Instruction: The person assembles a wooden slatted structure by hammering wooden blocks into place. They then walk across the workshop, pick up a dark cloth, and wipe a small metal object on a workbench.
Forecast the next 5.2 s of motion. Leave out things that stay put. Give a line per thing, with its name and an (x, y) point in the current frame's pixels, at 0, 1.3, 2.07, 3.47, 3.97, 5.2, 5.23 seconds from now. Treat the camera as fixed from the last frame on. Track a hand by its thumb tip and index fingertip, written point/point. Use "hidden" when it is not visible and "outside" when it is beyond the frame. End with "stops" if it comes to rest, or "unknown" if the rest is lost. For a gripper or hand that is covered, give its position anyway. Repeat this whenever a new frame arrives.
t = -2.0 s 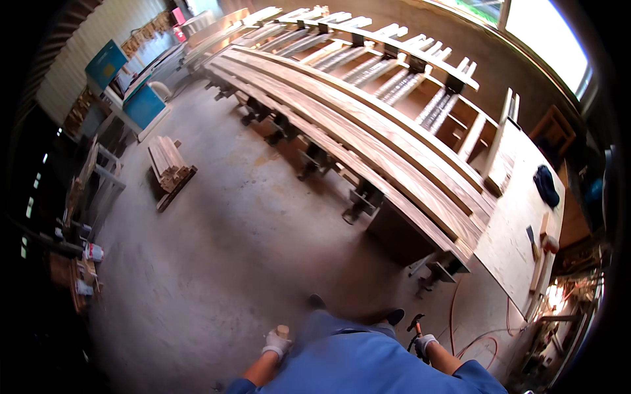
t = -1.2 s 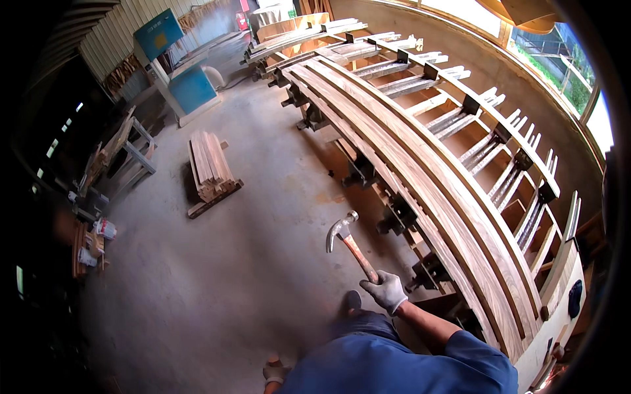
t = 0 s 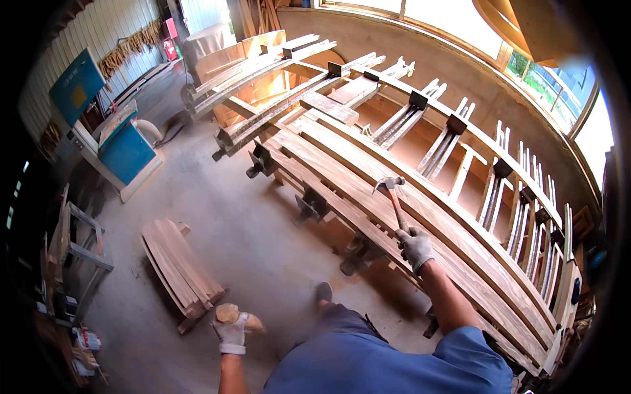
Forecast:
claw hammer with orange handle: (397, 208) (388, 192) stops
thick wooden lever bar: (240, 318) (249, 200) (252, 205) (244, 200) (249, 195) (252, 186) (252, 185)
left hand: (245, 315)/(232, 307) (225, 167)/(231, 169) (226, 177)/(230, 183) (221, 168)/(229, 161) (229, 151)/(239, 159) (262, 176)/(271, 178) (262, 173)/(272, 174)
right hand: (399, 231)/(400, 239) (260, 221)/(272, 217) (261, 208)/(272, 206) (267, 218)/(274, 219) (267, 216)/(278, 214) (298, 195)/(305, 195) (319, 191)/(327, 193)

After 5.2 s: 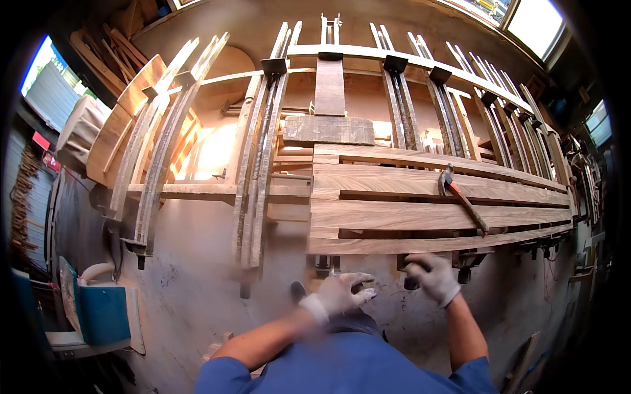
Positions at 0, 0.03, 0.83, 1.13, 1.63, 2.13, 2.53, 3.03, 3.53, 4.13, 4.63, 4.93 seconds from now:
claw hammer with orange handle: (463, 200) (463, 200) (455, 188) (406, 187) (355, 211) (355, 212) (357, 217) (352, 211) (350, 176) (353, 166) (357, 166) (366, 177)
left hand: (370, 291)/(369, 278) (369, 289)/(367, 275) (314, 209)/(304, 202) (319, 208)/(310, 204) (325, 211)/(313, 203) stops
right hand: (412, 271)/(410, 264) (429, 253)/(430, 246) (465, 214)/(467, 215) (407, 215)/(408, 224) (364, 234)/(375, 237) (365, 235)/(376, 236) (369, 239)/(381, 240) (363, 232)/(375, 235) (358, 197)/(371, 200) (360, 192)/(370, 196) (364, 191)/(374, 194) (372, 199)/(383, 204)

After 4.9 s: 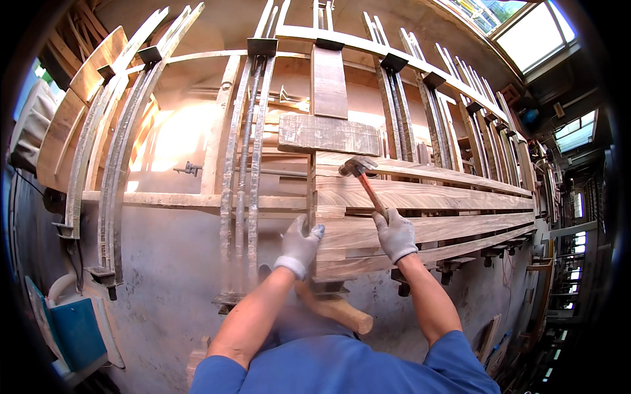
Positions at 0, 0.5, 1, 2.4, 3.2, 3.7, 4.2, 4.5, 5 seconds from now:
claw hammer with orange handle: (371, 192) (377, 176) (368, 187) (369, 184) (350, 188) (355, 189) (354, 188) (363, 205) (409, 228)
right hand: (375, 215)/(385, 220) (379, 203)/(387, 208) (374, 207)/(384, 212) (373, 206)/(382, 210) (360, 209)/(371, 212) (363, 212)/(374, 216) (359, 212)/(371, 217) (367, 229)/(376, 235) (407, 250)/(417, 252)

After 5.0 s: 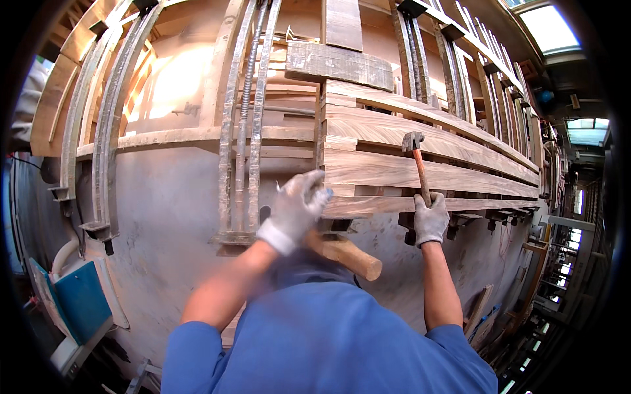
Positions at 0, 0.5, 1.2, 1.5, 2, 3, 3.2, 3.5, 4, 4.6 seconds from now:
claw hammer with orange handle: (421, 172) (406, 142) (407, 141) (406, 154) stops
thick wooden lever bar: (343, 252) (339, 253) (339, 254) (334, 253) (327, 252) (308, 237) (311, 233) (324, 237) (344, 238) (337, 232)
left hand: (332, 198)/(324, 178) (371, 287)/(385, 262) (376, 281)/(381, 270) (377, 278)/(382, 269) (377, 275)/(385, 269) (384, 251)/(385, 249) (390, 253)/(392, 244) (369, 262)/(381, 238) (310, 256)/(305, 231) (298, 236)/(298, 227)
right hand: (418, 195)/(427, 199) (403, 169)/(414, 162) (406, 162)/(416, 157) (347, 250)/(346, 244) (315, 253)/(311, 243) (332, 246)/(328, 239) (359, 250)/(354, 245) (398, 246)/(392, 242) (385, 219)/(388, 219) (385, 212)/(387, 220)

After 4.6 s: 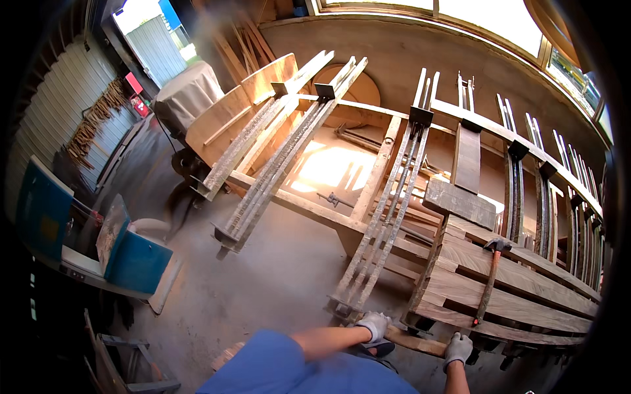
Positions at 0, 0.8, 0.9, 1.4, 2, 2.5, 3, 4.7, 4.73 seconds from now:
claw hammer with orange handle: (490, 282) (490, 282) (490, 282) (490, 282) (490, 282) (490, 282) (490, 282) (482, 246) (486, 252)
thick wooden lever bar: (412, 341) (412, 345) (412, 342) (414, 344) (409, 345) (405, 347) (400, 347) outside outside
left hand: (381, 331)/(384, 325) (379, 337)/(379, 327) (379, 335)/(380, 327) (376, 351)/(381, 332) (377, 349)/(374, 335) (368, 344)/(368, 338) (364, 352)/(370, 340) (486, 255)/(483, 258) (490, 256)/(487, 260)
right hand: (458, 334)/(456, 342) (454, 337)/(452, 344) (455, 335)/(453, 343) (456, 332)/(457, 340) (457, 331)/(458, 337) (452, 333)/(451, 337) (439, 335)/(439, 340) outside outside

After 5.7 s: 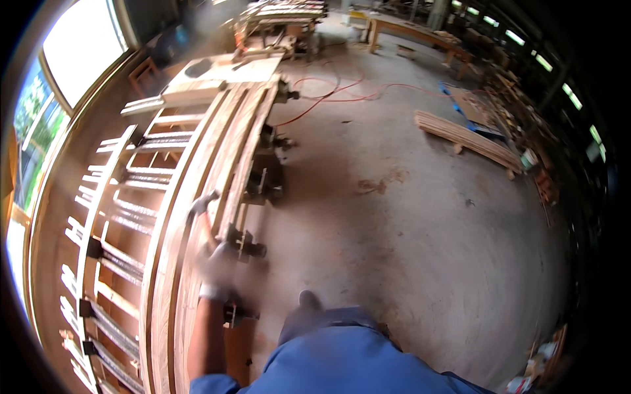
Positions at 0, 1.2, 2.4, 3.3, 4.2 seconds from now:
claw hammer with orange handle: (209, 231) (228, 138) stops
thick wooden lever bar: hidden (363, 135) (308, 108) (305, 114) (304, 117)
left hand: (222, 244)/(221, 245) (237, 140)/(229, 142) (309, 129)/(296, 132) (308, 140)/(304, 144) (310, 143)/(305, 149)
right hand: (392, 349)/(403, 348) (372, 144)/(373, 142) (312, 95)/(309, 97) (305, 87)/(304, 88) (310, 89)/(306, 89)

